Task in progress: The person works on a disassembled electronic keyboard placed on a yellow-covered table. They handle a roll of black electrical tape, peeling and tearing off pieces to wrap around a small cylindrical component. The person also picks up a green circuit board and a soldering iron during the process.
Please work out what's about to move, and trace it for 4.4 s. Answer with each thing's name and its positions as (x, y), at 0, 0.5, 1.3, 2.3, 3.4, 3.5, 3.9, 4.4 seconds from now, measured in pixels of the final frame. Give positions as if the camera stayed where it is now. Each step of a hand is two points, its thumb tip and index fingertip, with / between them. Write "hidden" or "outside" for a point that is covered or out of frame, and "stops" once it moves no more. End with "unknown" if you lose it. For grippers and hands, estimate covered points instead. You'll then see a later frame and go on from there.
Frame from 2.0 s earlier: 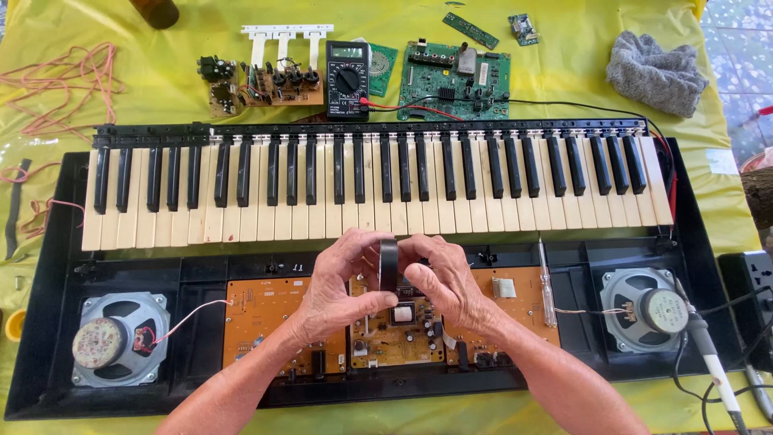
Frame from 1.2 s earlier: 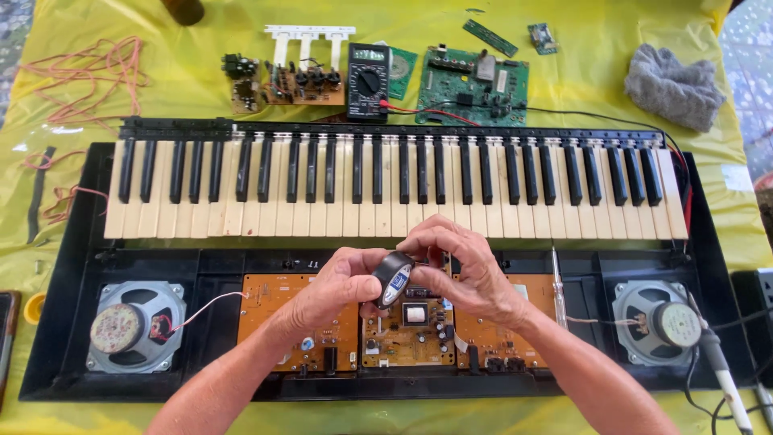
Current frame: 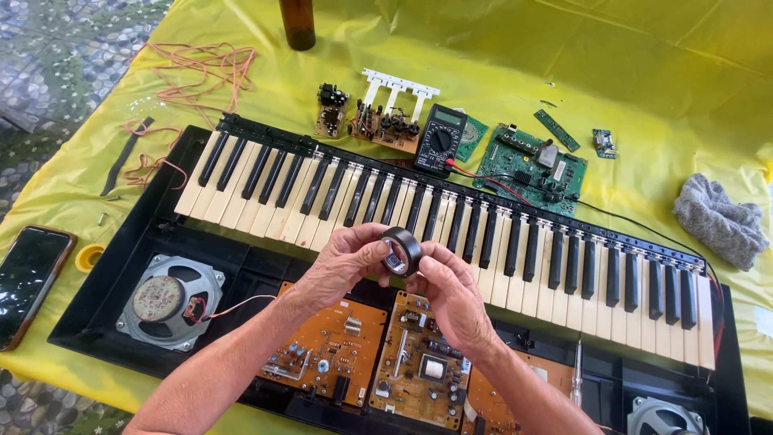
roll of black electrical tape: (400, 251) (395, 253) (393, 257) (393, 253) (392, 267) (394, 266) (400, 268) (399, 270)
left hand: (390, 243)/(402, 240) (391, 248)/(399, 233) (396, 259)/(401, 233) (395, 248)/(403, 233) (397, 255)/(406, 241) (396, 258)/(405, 246) (401, 258)/(406, 269) (398, 260)/(410, 250)
right hand: (422, 259)/(406, 255) (418, 255)/(403, 256) (415, 255)/(403, 254) (415, 266)/(404, 260) stops

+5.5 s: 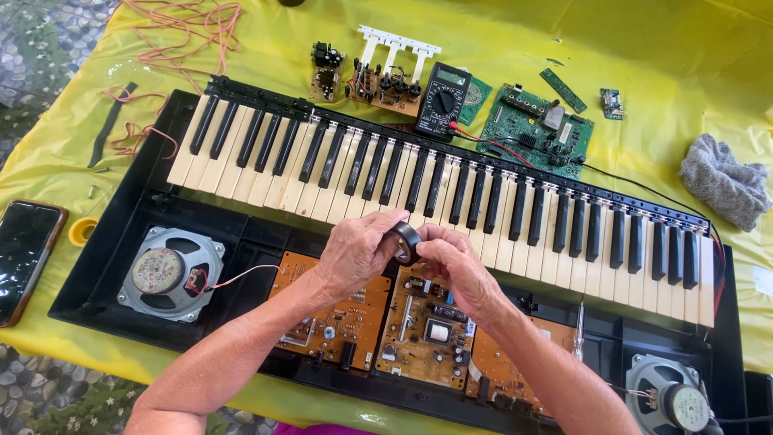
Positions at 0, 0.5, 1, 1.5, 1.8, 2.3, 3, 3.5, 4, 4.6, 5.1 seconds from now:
roll of black electrical tape: (405, 243) (408, 249) (410, 251) (411, 253) (408, 248) (410, 256) (407, 269) (408, 274) (406, 277) (409, 282) (412, 286)
left hand: (396, 232)/(409, 211) (396, 237)/(408, 219) (396, 239)/(411, 216) (398, 238)/(414, 215) (398, 234)/(413, 218) (405, 243)/(418, 230) (408, 260)/(415, 255) (411, 265)/(418, 262) (409, 266)/(416, 260) (411, 272)/(414, 273) (414, 272)/(424, 280)
right hand: (417, 249)/(410, 249) (421, 254)/(414, 253) (422, 256)/(417, 258) (421, 253)/(420, 258) (440, 235)/(415, 240) (425, 242)/(425, 242) (426, 252)/(427, 255) (429, 256)/(431, 261) (425, 258)/(428, 261) stops

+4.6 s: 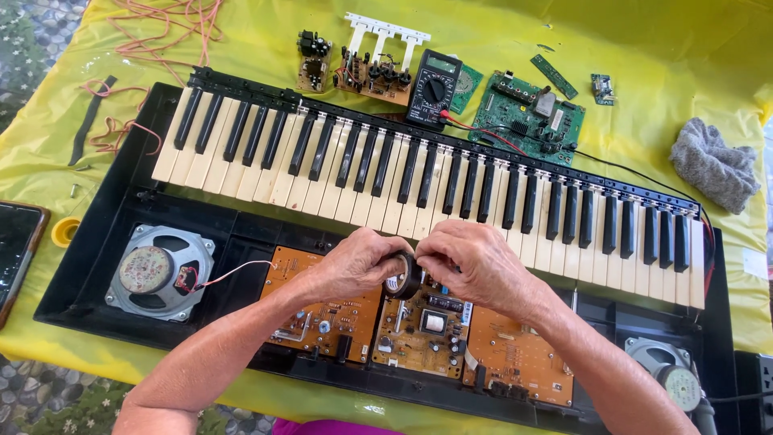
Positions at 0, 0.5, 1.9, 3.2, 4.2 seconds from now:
left hand: (404, 265)/(408, 266) (407, 266)/(418, 273) (401, 276)/(403, 283) (406, 281)/(412, 286) (408, 277)/(410, 287)
right hand: (420, 255)/(417, 260) (424, 251)/(418, 257) (422, 268)/(425, 272) stops

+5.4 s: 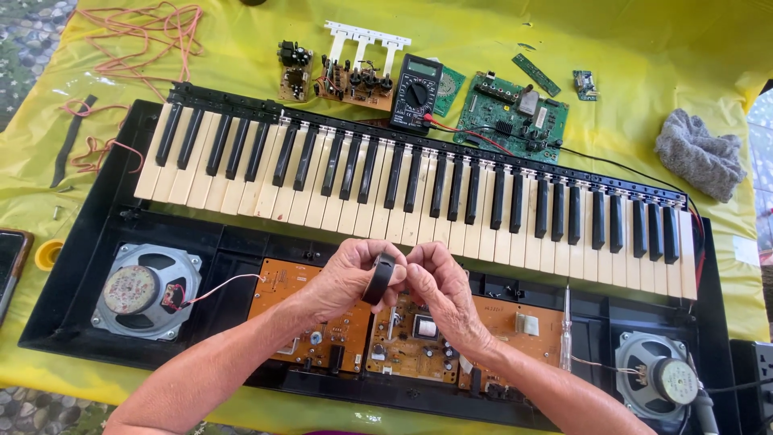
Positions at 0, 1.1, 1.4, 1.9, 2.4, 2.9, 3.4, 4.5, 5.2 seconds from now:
right hand: (411, 265)/(404, 267) (411, 263)/(408, 269) (409, 264)/(409, 267) (402, 267)/(406, 267) (399, 264)/(402, 269) (401, 259)/(405, 270) (407, 257)/(406, 270) (401, 258)/(402, 264) (392, 265)/(396, 262)

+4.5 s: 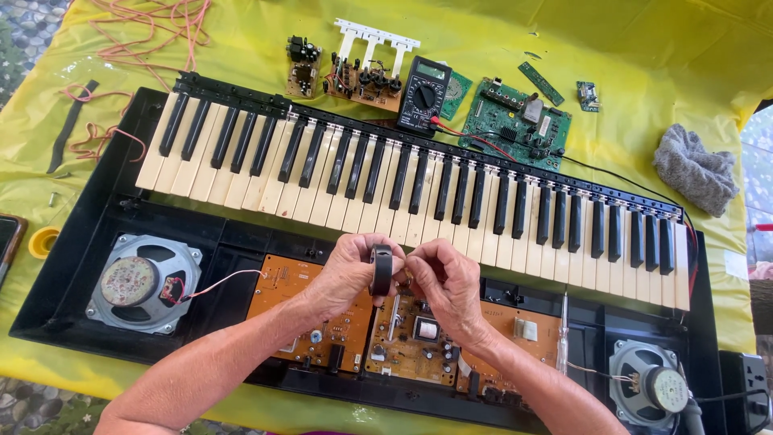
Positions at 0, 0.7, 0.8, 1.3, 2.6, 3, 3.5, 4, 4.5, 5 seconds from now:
roll of black electrical tape: (382, 271) (382, 273) (383, 274) (379, 278) (379, 276) (383, 284) (387, 289) (388, 292) (386, 285) (388, 292)
left hand: (405, 262)/(402, 259) (404, 264)/(396, 266) (406, 263)/(398, 268) (406, 273)/(401, 271) (412, 267)/(407, 266) (414, 277)/(406, 278) (413, 278)/(410, 281) (416, 278)/(407, 280) (409, 273)/(407, 270) (414, 277)/(409, 274)
right hand: (408, 260)/(409, 266) (398, 267)/(403, 263) (400, 272)/(402, 265) (413, 261)/(409, 269) (416, 264)/(409, 264) (422, 269)/(414, 267) (399, 281)/(403, 276) (406, 272)/(411, 282) stops

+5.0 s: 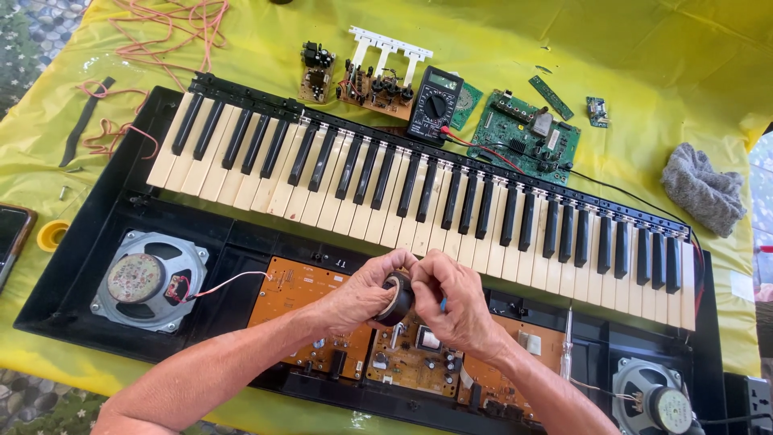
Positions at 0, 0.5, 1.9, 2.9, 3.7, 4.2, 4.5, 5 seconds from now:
roll of black electrical tape: (395, 298) (394, 294) (394, 305) (394, 305) (394, 302) (416, 297) (416, 298) (413, 304)
left hand: (422, 285)/(417, 281) (403, 284)/(409, 276) (419, 296)/(412, 292) (414, 300)/(415, 298) (414, 295)/(413, 293) (401, 304)/(431, 276) (434, 318)/(440, 282) (423, 325)/(438, 295)
right hand: (414, 281)/(419, 289) (414, 286)/(413, 281) (410, 295)/(413, 296) (416, 296)/(419, 300) (412, 293)/(417, 290) (436, 295)/(447, 298) (439, 295)/(445, 300) (435, 303)/(441, 311)

